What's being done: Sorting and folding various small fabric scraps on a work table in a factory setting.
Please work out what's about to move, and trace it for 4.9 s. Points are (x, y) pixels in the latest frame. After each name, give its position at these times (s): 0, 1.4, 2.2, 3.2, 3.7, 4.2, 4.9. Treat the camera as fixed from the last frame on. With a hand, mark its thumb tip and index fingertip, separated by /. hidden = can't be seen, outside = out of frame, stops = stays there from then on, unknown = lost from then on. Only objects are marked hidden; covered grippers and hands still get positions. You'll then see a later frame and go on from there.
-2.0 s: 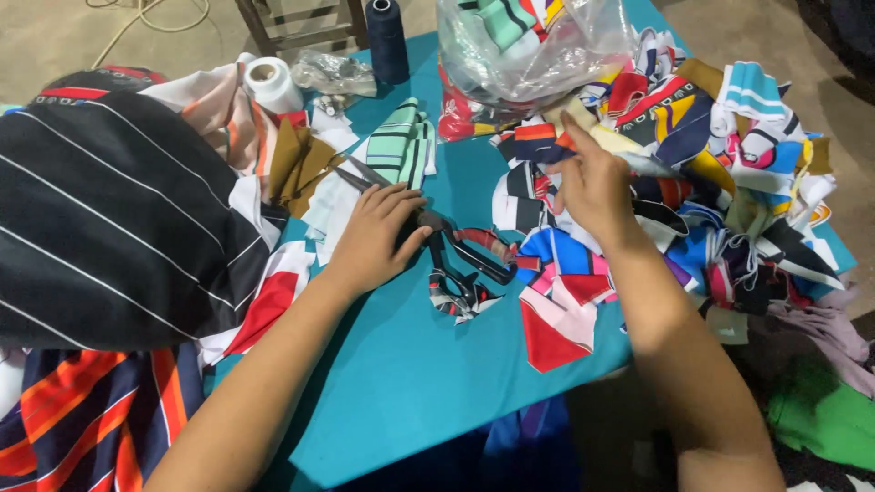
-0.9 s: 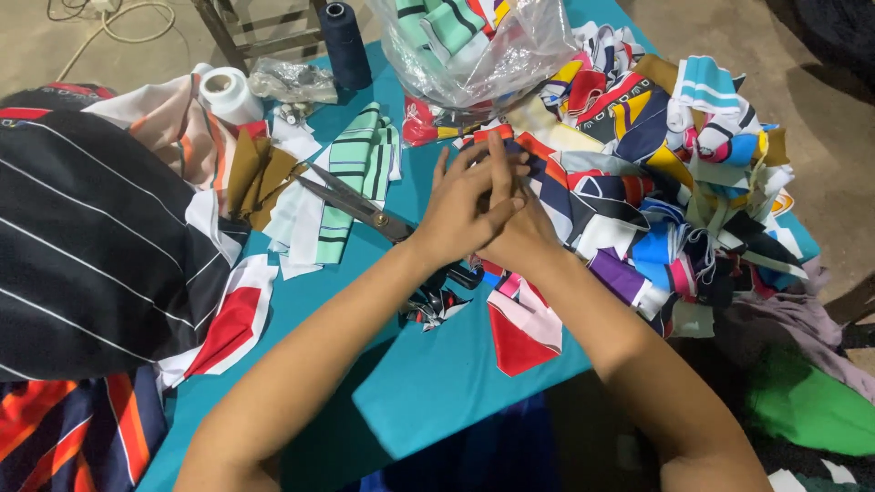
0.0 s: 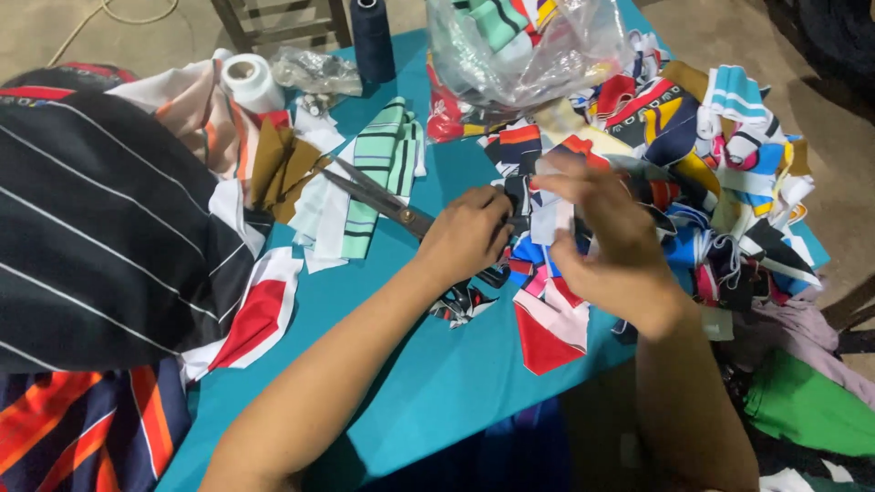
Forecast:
black and white fabric strip: (514, 205) (308, 304) (308, 306) (298, 297) (286, 299) (290, 287) (313, 261)
left hand: (509, 227)/(507, 216) (325, 309)/(323, 300) (317, 310)/(314, 299) (304, 300)/(296, 276) (287, 278)/(286, 277) (274, 272)/(272, 262) (219, 260)/(205, 249)
right hand: (565, 222)/(540, 183) (421, 329)/(421, 253) (331, 209)/(297, 182) (324, 251)/(306, 250) (321, 252)/(289, 260) (331, 240)/(312, 246) (381, 186)/(394, 204)

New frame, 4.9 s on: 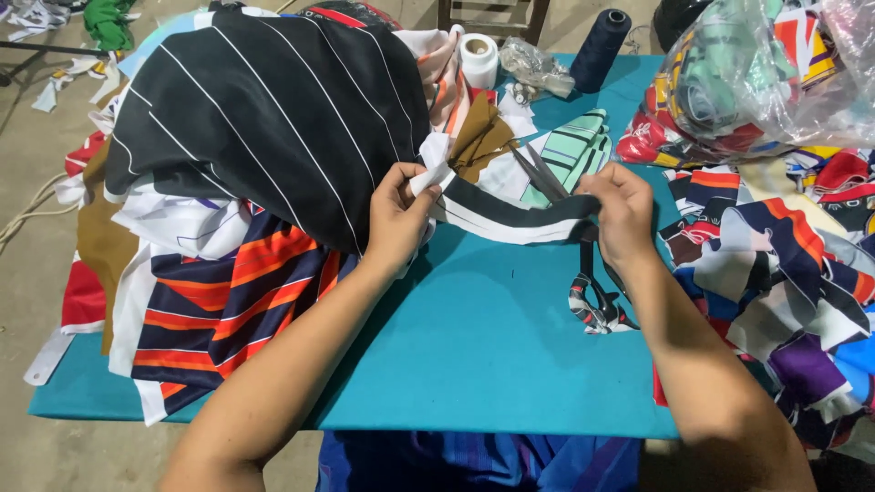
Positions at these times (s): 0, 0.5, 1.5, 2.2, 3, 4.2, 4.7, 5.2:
black and white fabric strip: (509, 221) (495, 230) (505, 221) (499, 253) (501, 251) (504, 249) (504, 255) (526, 247)
left hand: (440, 191)/(434, 179) (476, 228)/(467, 219) (470, 219)/(474, 218) (487, 237)/(493, 227) (487, 237)/(481, 232) (481, 232)/(493, 218) (487, 238)/(496, 214) (471, 235)/(486, 240)
right hand: (586, 180)/(591, 199) (507, 228)/(510, 205) (535, 203)/(522, 206) (497, 237)/(488, 235) (501, 227)/(490, 230) (494, 228)/(486, 228) (494, 246)/(495, 231) (626, 244)/(661, 211)

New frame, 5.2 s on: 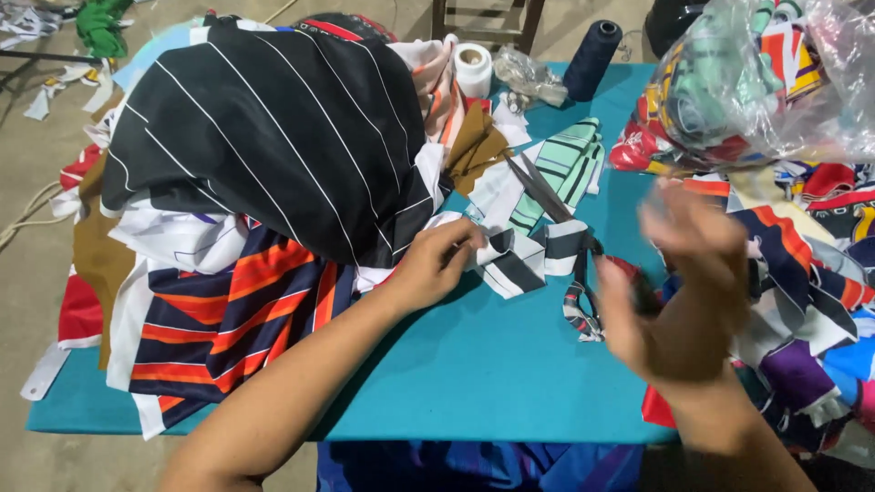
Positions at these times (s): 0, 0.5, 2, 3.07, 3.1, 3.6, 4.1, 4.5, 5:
black and white fabric strip: (520, 256) (518, 260) (466, 300) (497, 312) (499, 308) (515, 305) (536, 278) stops
left hand: (465, 244)/(480, 249) (475, 245)/(495, 251) (409, 280)/(441, 291) (361, 298)/(380, 287) (365, 301)/(385, 289) (405, 308)/(421, 291) (429, 295)/(438, 266) stops
right hand: (616, 255)/(649, 224) (570, 233)/(556, 211) (482, 324)/(469, 307) (607, 312)/(605, 314) (608, 311)/(603, 304) (624, 289)/(626, 273) (639, 246)/(644, 239) (631, 251)/(633, 240) (631, 232)/(630, 226)

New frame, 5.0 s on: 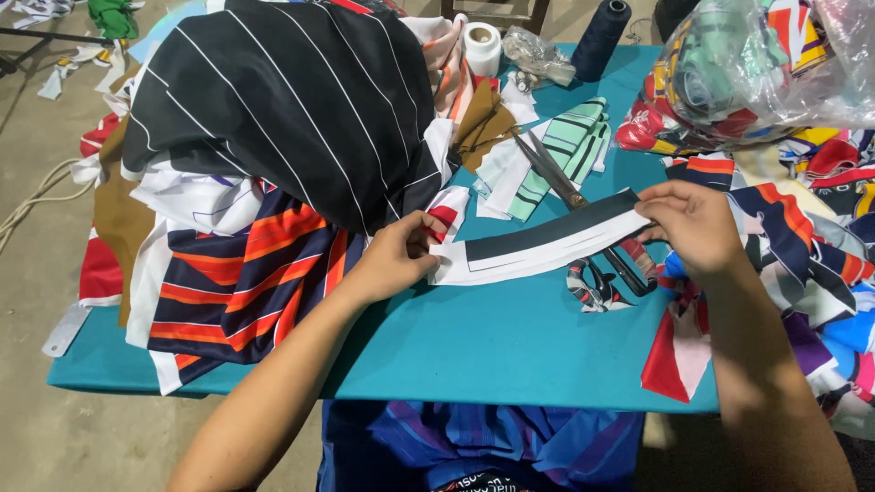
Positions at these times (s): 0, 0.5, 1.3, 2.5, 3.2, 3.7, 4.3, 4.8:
black and white fabric strip: (537, 247) (483, 262) (479, 258) (502, 220) (493, 230) (492, 231) (492, 225) (489, 224)
left hand: (442, 262)/(446, 237) (442, 254)/(445, 233) (447, 258)/(454, 245) (463, 222)/(481, 206) (459, 236)/(463, 223) (460, 236)/(467, 225) (449, 224)/(459, 215) (448, 220)/(454, 213)
right hand: (637, 206)/(636, 201) (505, 241)/(501, 231) (562, 240)/(513, 214) (543, 210)/(526, 208) (514, 234)/(507, 212) (522, 233)/(509, 219) (523, 227)/(514, 206) (523, 231)/(522, 216)

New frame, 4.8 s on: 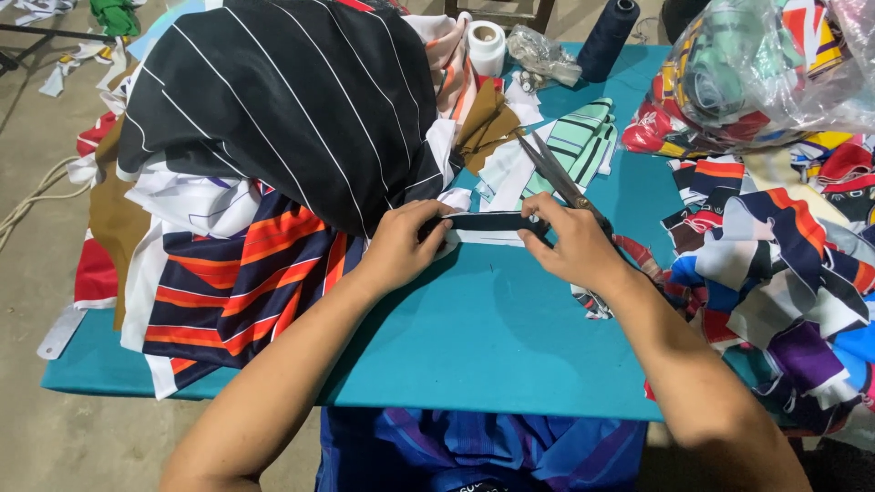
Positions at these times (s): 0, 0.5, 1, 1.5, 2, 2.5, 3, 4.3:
right hand: (523, 234)/(523, 220) (527, 230)/(532, 222) (528, 230)/(514, 223) (530, 228)/(519, 217) (523, 233)/(519, 233) (509, 247)/(525, 254) (525, 224)/(535, 246) (518, 242)/(512, 242)

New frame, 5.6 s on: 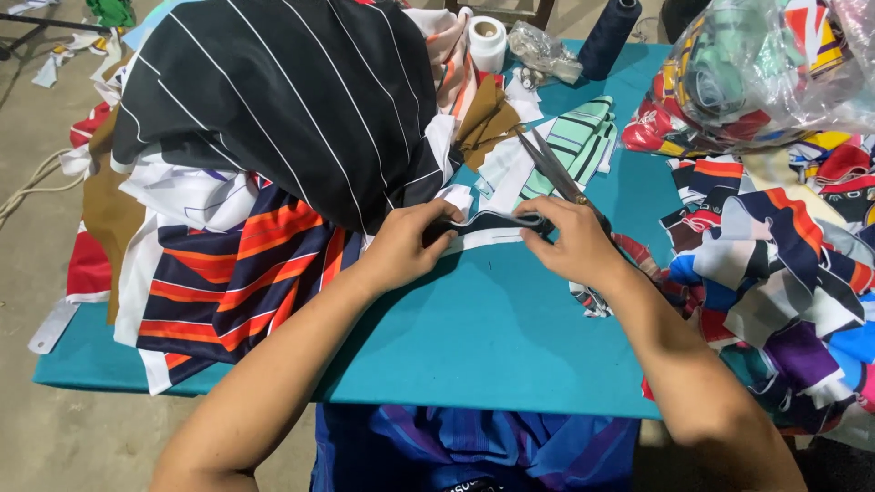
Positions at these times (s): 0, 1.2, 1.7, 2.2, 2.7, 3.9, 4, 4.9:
black and white fabric strip: (488, 230) (505, 258) (509, 259) (504, 258) (502, 260) (496, 266) (490, 269) (496, 278)
left hand: (453, 234)/(463, 219) (494, 246)/(492, 233) (522, 215)/(508, 208) (522, 220)/(512, 212) (519, 216)/(526, 215) (483, 242)/(481, 238) (472, 228)/(475, 222) (490, 309)/(488, 290)
right hand: (526, 232)/(514, 223) (542, 220)/(531, 219) (545, 217)/(534, 222) (540, 218)/(533, 217) (531, 222)/(523, 226) (508, 231)/(508, 226) (494, 252)/(491, 245) (568, 161)/(547, 130)

